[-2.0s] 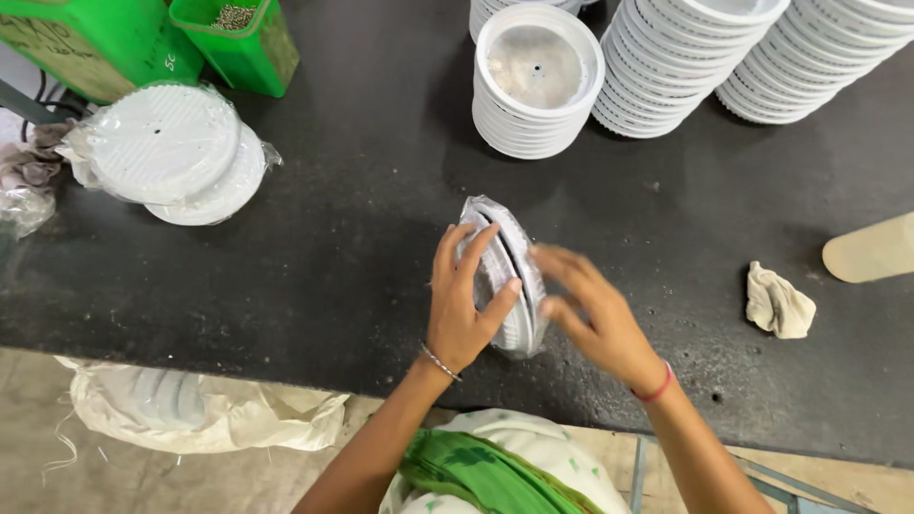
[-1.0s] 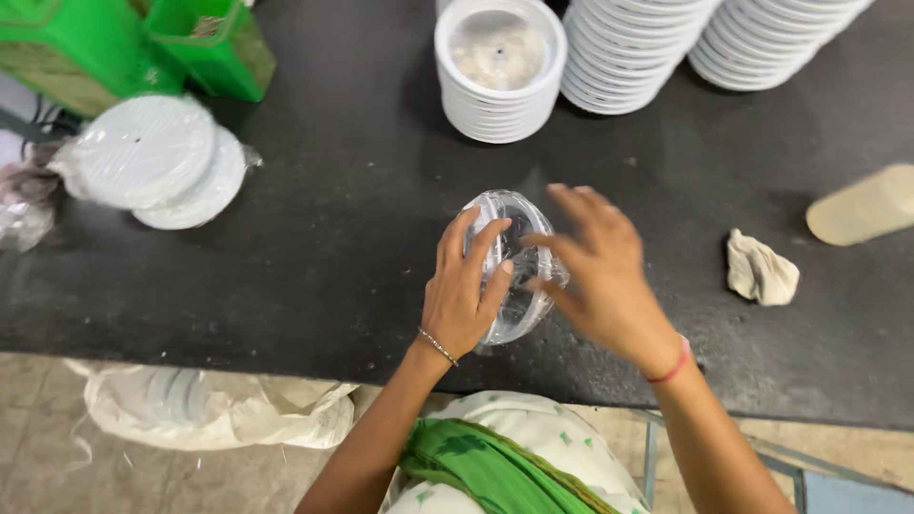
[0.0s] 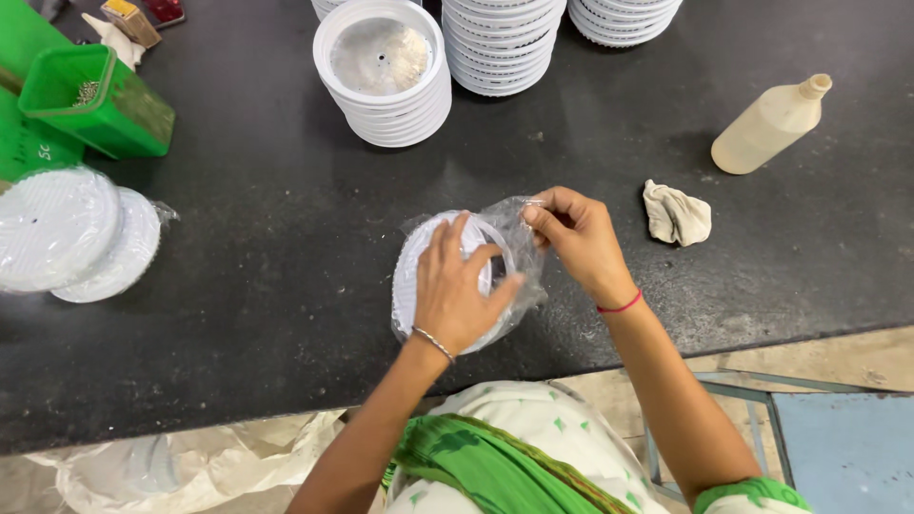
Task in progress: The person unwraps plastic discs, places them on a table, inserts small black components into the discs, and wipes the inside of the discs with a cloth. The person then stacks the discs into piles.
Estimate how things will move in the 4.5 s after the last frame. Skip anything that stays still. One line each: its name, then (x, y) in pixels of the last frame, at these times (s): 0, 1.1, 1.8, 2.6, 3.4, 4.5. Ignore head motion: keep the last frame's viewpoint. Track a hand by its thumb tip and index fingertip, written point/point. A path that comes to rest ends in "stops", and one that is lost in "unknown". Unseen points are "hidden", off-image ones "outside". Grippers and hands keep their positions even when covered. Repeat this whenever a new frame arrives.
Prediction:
white ribbed plastic disc: (443, 278) (484, 299) (510, 288) (577, 155) hidden hidden
clear plastic bag: (503, 268) (533, 303) (416, 292) (422, 344) (286, 487) hidden
left hand: (508, 281)/(494, 251) (446, 218)/(436, 212) (343, 239)/(353, 242) (392, 378)/(394, 353) outside/(263, 513) unknown
right hand: (526, 210)/(527, 216) (559, 277)/(558, 261) (577, 278)/(575, 270) (619, 204)/(638, 197) (308, 465)/(275, 471) (312, 429)/(288, 400)

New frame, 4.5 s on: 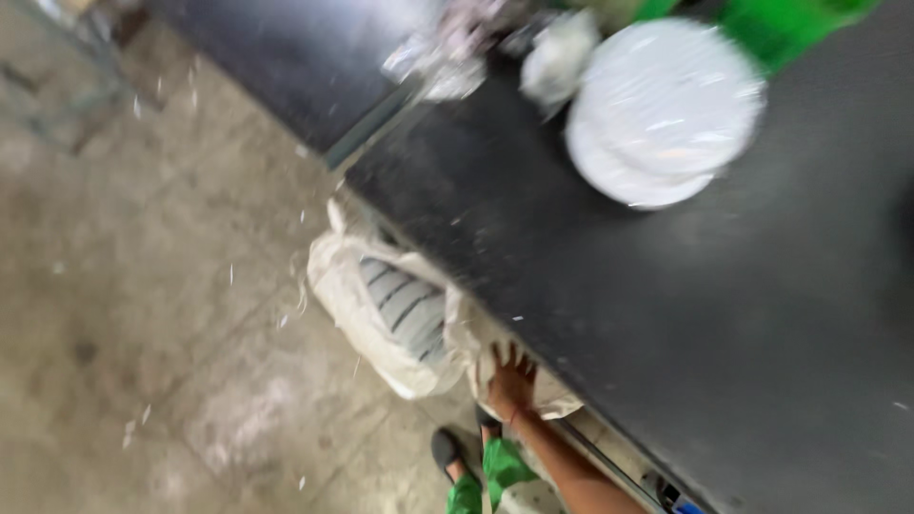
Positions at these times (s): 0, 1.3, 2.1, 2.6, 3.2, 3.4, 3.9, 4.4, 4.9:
pair of white ribbed plastic discs: (674, 97) (669, 95) (855, 384) outside outside outside outside outside outside
clear plastic bag: (674, 97) (676, 88) (866, 384) outside outside outside outside outside outside
right hand: (490, 379)/(494, 335) (715, 109)/(728, 118) outside outside outside outside outside outside outside

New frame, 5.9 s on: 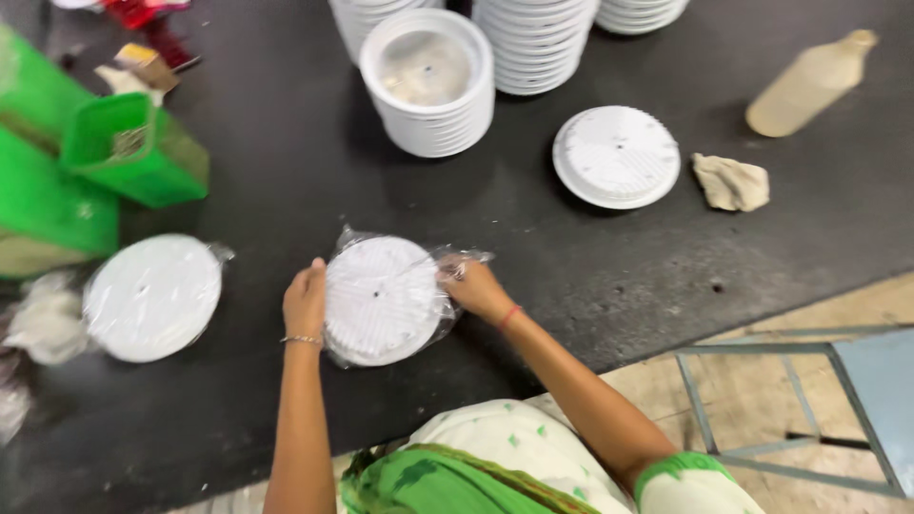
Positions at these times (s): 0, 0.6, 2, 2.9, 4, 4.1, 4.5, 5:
pair of white ribbed plastic discs: (381, 298) (458, 275) (533, 186) (496, 206) (478, 211) stops
pair of white ribbed plastic discs: (153, 297) (153, 297) (153, 297) (153, 297) (304, 294) (340, 297) (327, 291) (347, 274)
clear plastic bag: (404, 290) (348, 334) hidden hidden hidden hidden hidden hidden
clear plastic bag: (157, 294) (157, 294) (157, 294) (157, 294) (307, 291) (342, 295) (326, 288) (344, 267)
left hand: (318, 257)/(319, 264) (248, 310)/(263, 311) (329, 401)/(330, 397) (345, 426)/(330, 408) (159, 392)/(173, 368) (202, 372)/(224, 348) (222, 325)/(250, 293) (325, 288)/(308, 246)
right hand: (438, 274)/(437, 268) (523, 262)/(521, 262) (590, 199)/(576, 197) (542, 203)/(550, 188) (356, 290)/(367, 277) (391, 281)/(403, 258) (345, 264)/(359, 235) (349, 287)/(341, 237)

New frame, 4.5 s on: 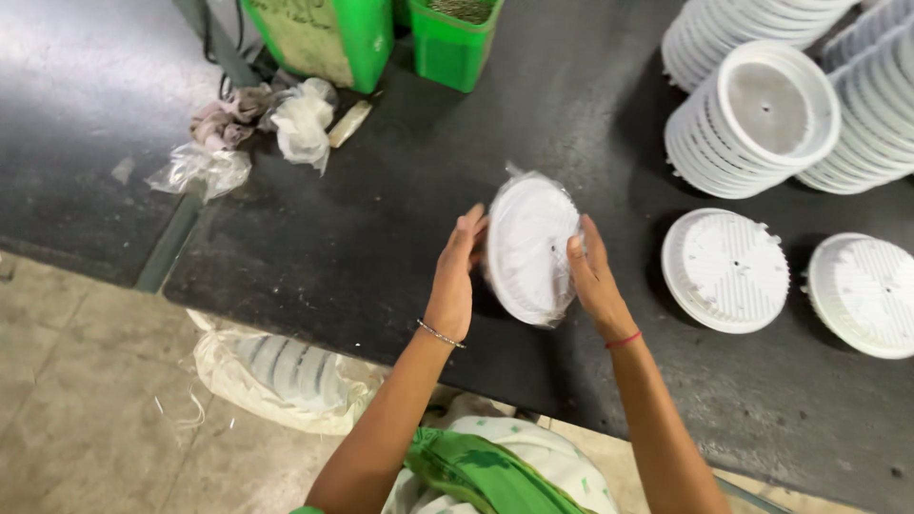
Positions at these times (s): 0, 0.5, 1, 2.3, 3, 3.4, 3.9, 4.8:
pair of white ribbed plastic discs: (531, 248) (607, 257) (608, 260) (609, 238) (590, 255) (562, 276) (563, 310) (517, 303)
clear plastic bag: (533, 246) (605, 250) (604, 252) (601, 230) (602, 251) (534, 267) (562, 304) (401, 285)
left hand: (469, 230)/(487, 212) (605, 264)/(624, 222) (586, 239)/(588, 234) (589, 239)/(594, 227) (565, 202)/(566, 196) (583, 249)/(579, 242) (602, 273)/(603, 264) (360, 265)/(367, 266)
right hand: (577, 239)/(583, 217) (624, 276)/(639, 228) (656, 264)/(657, 261) (611, 253)/(618, 244) (692, 261)/(685, 257) (579, 295)/(597, 253) (609, 326)/(602, 340) (569, 317)/(570, 314)

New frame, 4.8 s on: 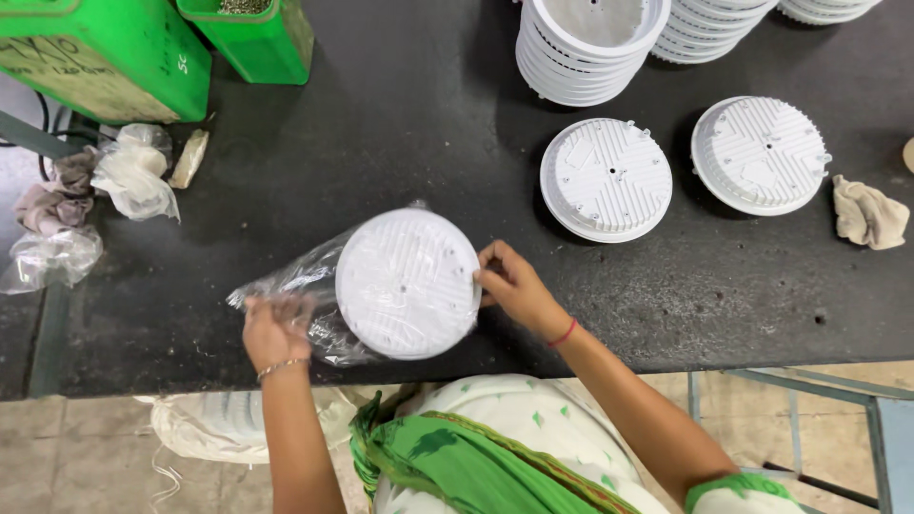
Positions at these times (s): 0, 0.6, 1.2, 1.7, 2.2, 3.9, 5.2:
pair of white ribbed plastic discs: (408, 283) (451, 212) (452, 161) stops
clear plastic bag: (321, 297) (397, 313) (395, 429) hidden hidden hidden hidden
left hand: (266, 293)/(274, 292) (369, 329)/(330, 294) (358, 432)/(363, 418) (363, 326)/(360, 318) (376, 325)/(363, 315) unknown
right hand: (477, 275)/(478, 272) (514, 214)/(514, 216) (508, 245)/(506, 235) (508, 279)/(503, 276) (514, 284)/(511, 285) outside (670, 178)/(669, 162)

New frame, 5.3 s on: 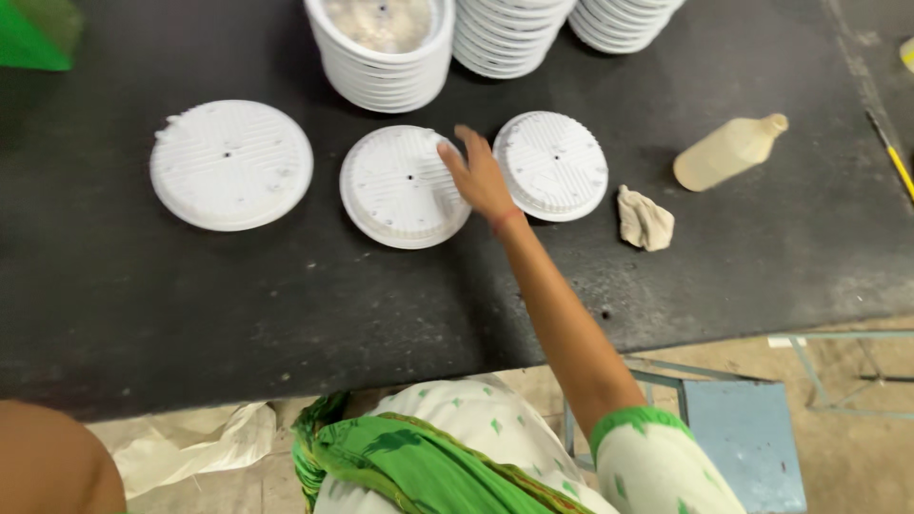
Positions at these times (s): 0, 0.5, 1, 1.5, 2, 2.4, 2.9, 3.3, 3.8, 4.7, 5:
white ribbed plastic disc: (553, 163) (553, 163) (553, 163) (552, 160) (554, 182) (569, 212) (485, 284) (478, 285) (476, 285) (495, 277) (495, 277)
white ribbed plastic disc: hidden hidden hidden hidden (581, 153) (581, 153) (581, 153) (581, 153) (581, 153) (552, 166) (496, 149)
pair of white ribbed plastic discs: (407, 186) (368, 259) (277, 294) (285, 291) stops
left hand: (20, 164)/outside outside outside (183, 216)/(88, 21) (558, 162)/(509, 127) (475, 247)/(458, 233) (365, 293)/(419, 273) (370, 291)/(420, 275) (387, 293)/(411, 285) (258, 316)/(275, 293) (88, 263)/(118, 245)
right hand: (442, 147)/(457, 126) (396, 245)/(430, 204) (315, 292)/(354, 238) (541, 207)/(542, 191) (609, 172)/(599, 171) (625, 209)/(605, 202) (526, 354)/(509, 329) (571, 296)/(562, 281) (587, 250)/(586, 233) (505, 167)/(516, 163) (466, 161)/(478, 156)

